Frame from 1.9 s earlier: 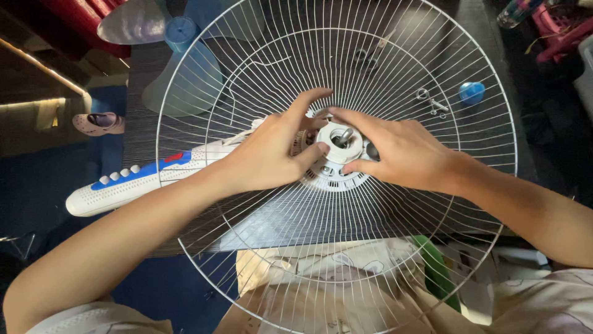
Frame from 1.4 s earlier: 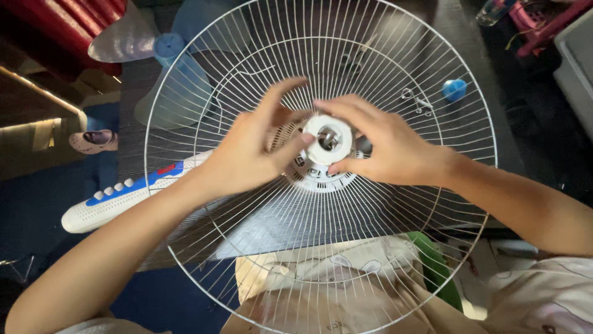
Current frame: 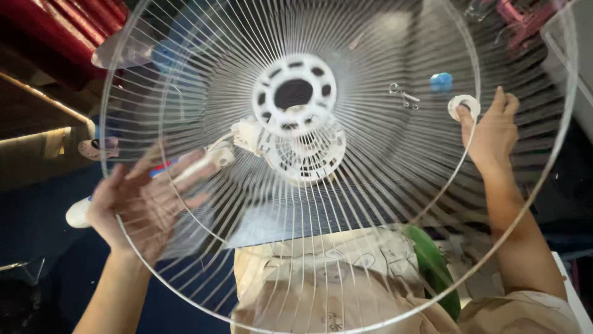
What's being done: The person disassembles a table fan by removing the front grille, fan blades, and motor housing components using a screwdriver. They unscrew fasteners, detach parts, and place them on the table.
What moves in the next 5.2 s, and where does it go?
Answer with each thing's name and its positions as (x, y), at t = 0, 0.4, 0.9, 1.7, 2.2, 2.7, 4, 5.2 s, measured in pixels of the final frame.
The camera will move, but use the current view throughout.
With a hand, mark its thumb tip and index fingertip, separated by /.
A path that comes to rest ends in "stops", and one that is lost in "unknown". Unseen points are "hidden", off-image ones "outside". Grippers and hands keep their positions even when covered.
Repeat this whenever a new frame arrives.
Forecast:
round wire fan grille: (294, 95) (115, 45) (160, 60) (179, 68) stops
white fan column with blue button panel: (153, 183) (153, 183) (153, 183) (153, 183) (141, 196) (149, 196) (308, 233) (325, 224)
white fan motor housing: (306, 150) (306, 150) (306, 150) (306, 150) (306, 150) (306, 150) (317, 119) (324, 110)
black-handled screwdriver: hidden hidden hidden hidden hidden (354, 201) (406, 216) (382, 217)
left hand: (119, 163)/(170, 138) outside/(31, 99) (85, 124)/(103, 107) (178, 149)/(145, 132) (208, 190)/(174, 153) (188, 198)/(164, 166) (323, 225)/(314, 207) (339, 244)/(333, 220)
right hand: (458, 111)/(503, 89) (473, 121)/(518, 104) (480, 144)/(520, 128) (437, 155)/(468, 132) (361, 189)/(378, 162) (289, 187)/(283, 171) (457, 225)/(438, 226) (478, 259)/(431, 254)

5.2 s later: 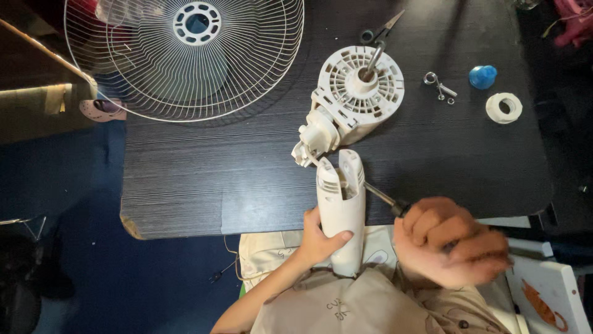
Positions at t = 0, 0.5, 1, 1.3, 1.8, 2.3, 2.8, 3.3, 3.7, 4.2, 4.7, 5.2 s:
white fan column with blue button panel: (342, 212) (346, 210) (322, 207) (290, 208) (191, 179) (198, 172) stops
white fan motor housing: (359, 91) (359, 91) (359, 91) (359, 91) (344, 88) (359, 120) (375, 130) stops
black-handled screwdriver: (408, 211) (403, 208) (424, 224) (491, 190) (371, 78) (390, 114) (501, 157) (413, 155) (407, 149) (418, 122) (429, 123) (422, 151)
left hand: (351, 232)/(346, 206) (356, 232)/(349, 204) (339, 208)/(326, 171) (306, 223)/(306, 181) (258, 205)/(272, 162) (253, 200)/(267, 160) (265, 200)/(260, 151) (282, 161)/(271, 133) (368, 138)/(370, 94) (389, 76)/(398, 46) (429, 152)/(459, 79) (421, 171)/(468, 132)
right hand: (509, 265)/(458, 254) (491, 260)/(452, 250) (532, 286)/(482, 270) (483, 184)/(479, 182) (348, 71)/(353, 53) (369, 104)/(376, 102) (475, 135)/(469, 153) (498, 131)/(469, 166) (463, 96)/(448, 136) (405, 84)/(403, 112) (433, 132)/(437, 128) (430, 169)/(426, 133)

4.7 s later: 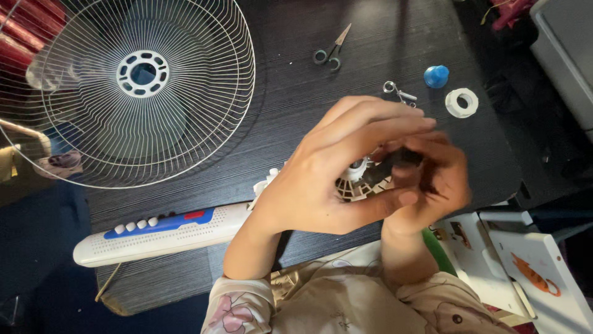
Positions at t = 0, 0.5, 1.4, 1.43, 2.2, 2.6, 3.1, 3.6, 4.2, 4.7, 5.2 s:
black-handled screwdriver: (398, 162) (396, 185) (377, 180) (375, 179) (387, 172) (383, 173) (372, 159) (347, 145) (319, 114) (319, 101) (348, 112)
small silver screw: hidden hidden hidden hidden hidden hidden hidden hidden (403, 114) (407, 102) hidden
left hand: (405, 200)/(419, 132) (400, 212)/(437, 170) (389, 206)/(395, 158) (388, 207)/(402, 161) (384, 193)/(410, 146) (385, 200)/(411, 152) (393, 183)/(371, 157) (393, 159)/(355, 136) (367, 116)/(332, 99) (360, 112)/(333, 89) (372, 132)/(360, 101)
right hand: (403, 165)/(406, 155) (408, 199)/(396, 157) (371, 188)/(374, 164) (372, 187)/(374, 165) (367, 180)/(384, 156) (366, 180)/(380, 164) (362, 190)/(365, 175) (351, 191)/(356, 172) (406, 111)/(412, 107) (409, 106)/(411, 103) (393, 149)/(388, 94)

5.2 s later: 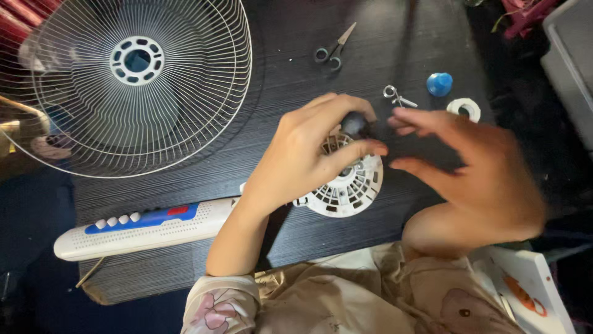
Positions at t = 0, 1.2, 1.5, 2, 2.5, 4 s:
black-handled screwdriver: (354, 126) (349, 124) (351, 125) (369, 121) (370, 128) (354, 137)
left hand: (376, 150)/(367, 116) (372, 148)/(356, 108) (373, 150)/(361, 107) (359, 151)/(376, 80) (356, 152)/(372, 77) (358, 159)/(362, 124)
right hand: (397, 168)/(398, 111) (369, 136)/(372, 111) (371, 135)/(372, 117) (388, 132)/(392, 101) (373, 152)/(396, 100) (359, 140)/(373, 118)

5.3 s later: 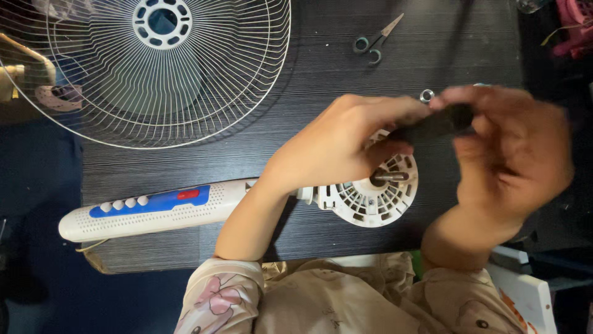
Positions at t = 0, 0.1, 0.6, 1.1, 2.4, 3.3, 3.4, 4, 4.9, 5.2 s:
black-handled screwdriver: (431, 126) (429, 114) (399, 79) (400, 82) (416, 230) (447, 158) (445, 157) (446, 159) (441, 153) (440, 157)
left hand: (408, 153)/(431, 111) (407, 144)/(423, 105) (395, 109)/(392, 60) (394, 110)/(398, 67) (416, 222)/(432, 190) (430, 172)/(451, 144) (428, 173)/(450, 143) (427, 175)/(449, 144) (430, 177)/(423, 152) (430, 179)/(441, 147)
right hand: (455, 139)/(477, 108) (454, 130)/(468, 101) (378, 162)/(372, 142) (374, 156)/(376, 142) (452, 81)/(451, 77) (461, 167)/(482, 143) (458, 167)/(479, 143) (455, 174)/(483, 149) (448, 178)/(475, 150) (448, 163)/(470, 139)

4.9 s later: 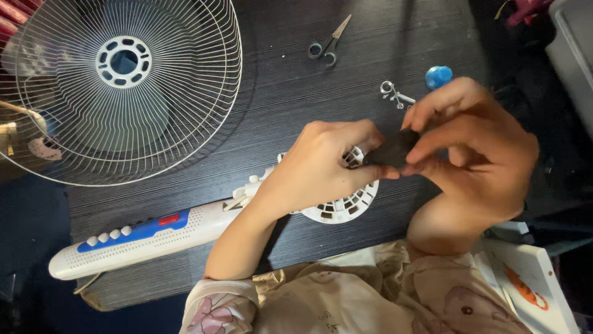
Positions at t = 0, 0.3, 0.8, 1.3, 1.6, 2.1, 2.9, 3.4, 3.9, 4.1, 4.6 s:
black-handled screwdriver: (391, 151) (390, 155) (395, 150) (399, 161) (401, 153) (396, 159) (404, 171) (399, 155) (405, 152) (403, 153) (356, 111)
left hand: (388, 175)/(377, 152) (386, 177)/(391, 144) (408, 176)/(386, 143) (394, 180)/(403, 147) (398, 178)/(401, 144) (392, 181)/(398, 150) (387, 188)/(401, 158) (395, 181)/(397, 143) (389, 178)/(405, 142) (392, 177)/(400, 143) (359, 139)/(343, 105)
right hand: (400, 174)/(418, 144) (397, 160)/(411, 134) (428, 151)/(420, 131) (402, 174)/(415, 136) (419, 174)/(423, 147) (421, 161)/(423, 147) (418, 190)/(426, 149) (425, 170)/(428, 154) (419, 157)/(430, 145) (432, 161)/(434, 146) (382, 178)/(384, 164)

